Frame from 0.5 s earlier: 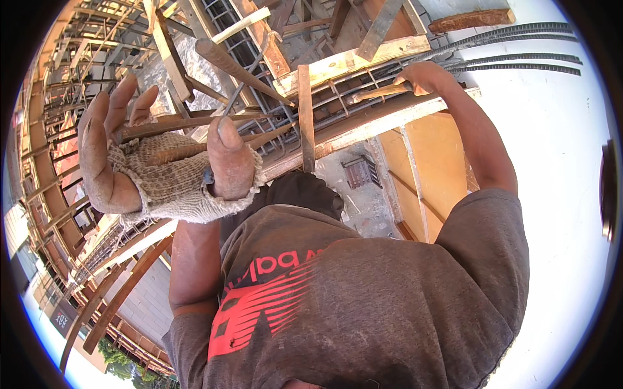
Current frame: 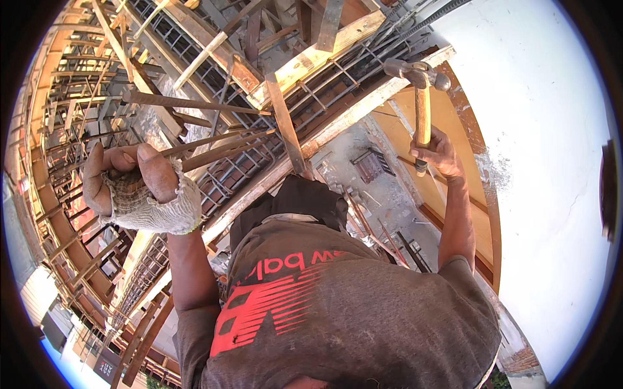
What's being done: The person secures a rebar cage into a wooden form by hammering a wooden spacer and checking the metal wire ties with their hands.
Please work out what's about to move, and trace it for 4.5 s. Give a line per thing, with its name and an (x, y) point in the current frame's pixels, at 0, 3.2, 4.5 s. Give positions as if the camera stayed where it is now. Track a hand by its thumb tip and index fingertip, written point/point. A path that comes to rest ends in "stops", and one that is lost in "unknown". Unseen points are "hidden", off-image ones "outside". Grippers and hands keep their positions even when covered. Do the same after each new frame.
left hand: (141, 146)/(91, 153) (158, 205)/(133, 200) (137, 153)/(125, 148)
right hand: (414, 146)/(415, 134) outside outside

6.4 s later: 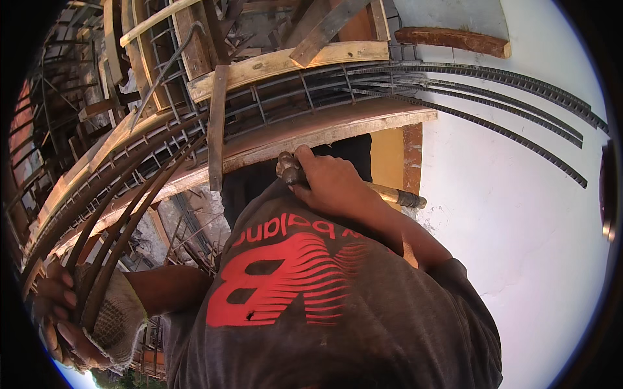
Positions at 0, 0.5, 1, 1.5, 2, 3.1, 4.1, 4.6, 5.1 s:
wooden-handled claw hammer: (346, 186) (339, 140) (344, 123) (319, 110) (302, 102) (300, 109) (299, 103) (310, 107) (307, 109)
right hand: (298, 188)/(303, 163) (334, 145)/(333, 134) (344, 128)/(336, 114) (327, 115)/(315, 106) (302, 105)/(302, 106) (309, 105)/(308, 105) (312, 110)/(300, 100) (305, 113)/(302, 103) (306, 111)/(301, 102)

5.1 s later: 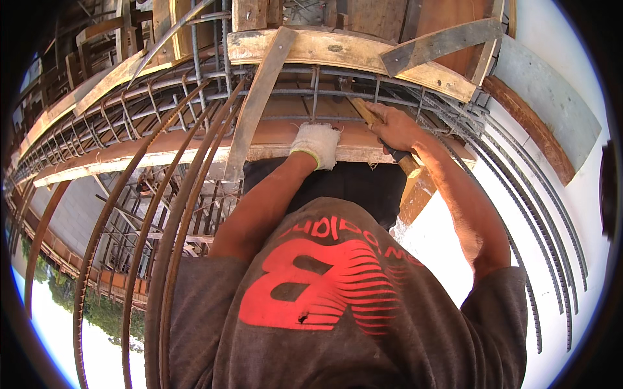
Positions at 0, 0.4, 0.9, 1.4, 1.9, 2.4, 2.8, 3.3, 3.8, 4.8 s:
right hand: (372, 126)/(367, 106) (376, 132)/(367, 110) (377, 139)/(370, 111) (385, 138)/(377, 114) (384, 133)/(375, 111) (384, 142)/(376, 116) (401, 144)/(386, 112) (400, 128)/(375, 112) (401, 128)/(372, 109) (397, 132)/(371, 109)

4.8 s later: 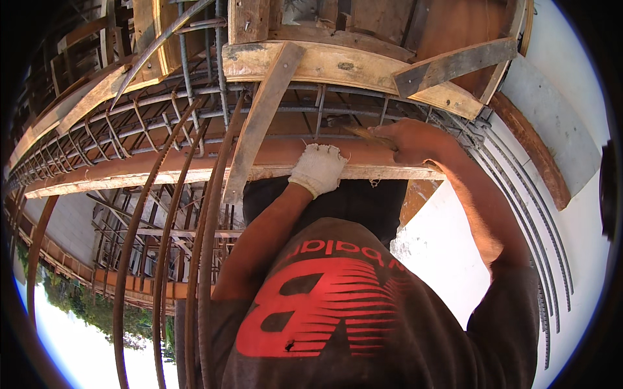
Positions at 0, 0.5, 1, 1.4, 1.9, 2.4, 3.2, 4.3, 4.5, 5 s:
wooden-handled claw hammer: (368, 136) (382, 142) (380, 144) (380, 127) (384, 163) (395, 142) (388, 136) (385, 141) (385, 137) (376, 135)
left hand: (336, 178)/(337, 162) (334, 175)/(334, 162) (334, 176)/(334, 156) (334, 176)/(336, 154) (336, 175)/(336, 157) (333, 174)/(334, 157) (335, 178)/(332, 157) (353, 154)/(343, 144) stops
right hand: (401, 152)/(375, 126) (409, 171)/(400, 142) (403, 178)/(404, 155) (393, 150)/(393, 127) (400, 226)/(383, 171) (390, 138)/(396, 137) (383, 134)/(387, 139) (375, 143)/(381, 140) (384, 161)/(390, 156) (378, 148)/(384, 143)

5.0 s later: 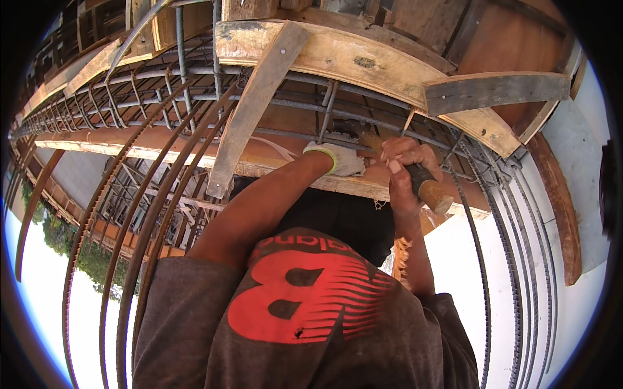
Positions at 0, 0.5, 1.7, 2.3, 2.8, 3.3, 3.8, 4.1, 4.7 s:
wooden-handled claw hammer: (389, 156) (395, 160) (389, 158) (392, 151) (393, 156) (398, 154) (405, 151) (394, 148) (394, 153)
left hand: (369, 164)/(357, 151) (367, 164)/(355, 151) (356, 163)/(353, 155) (358, 161)/(353, 155) (360, 163)/(354, 155) (359, 162)/(352, 154) (368, 172)/(341, 163) (362, 171)/(351, 163) (358, 170)/(350, 160)
right hand: (388, 171)/(397, 168) (390, 187)/(400, 183) (386, 167)/(391, 165) (388, 166)/(397, 164) (390, 179)/(400, 175) (392, 174)/(407, 165) (399, 187)/(411, 178) (388, 181)/(398, 175) (384, 184)/(397, 177)

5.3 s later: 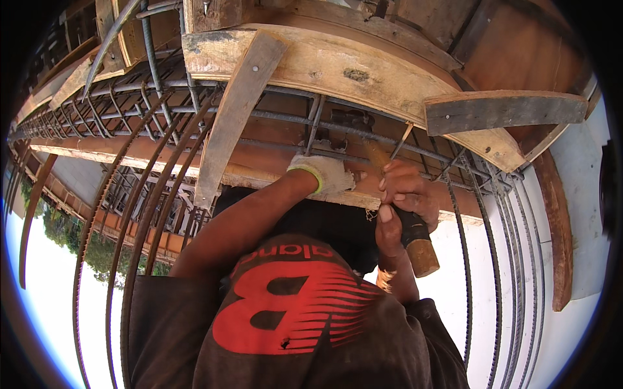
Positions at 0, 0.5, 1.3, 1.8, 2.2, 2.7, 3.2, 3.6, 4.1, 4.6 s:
wooden-handled claw hammer: (387, 170) (374, 171) (382, 180) (392, 185) (373, 183) (391, 182) (387, 178) (413, 193) (404, 202) (395, 195)
left hand: (354, 177)/(342, 166) (356, 179)/(341, 171) (360, 176)/(342, 164) (359, 178)/(343, 163) (358, 178)/(341, 169) (361, 180)/(345, 165) (353, 180)/(344, 165) (341, 205)/(322, 177) (327, 192)/(333, 174) (328, 190)/(333, 175)
right hand: (384, 206)/(399, 203) (366, 208)/(379, 204) (375, 199)/(390, 195) (382, 209)/(394, 207) (371, 200)/(383, 194) (390, 210)/(404, 202) (379, 189)/(395, 179) (422, 220)/(442, 206) (403, 222)/(416, 225) (395, 213)/(411, 212)

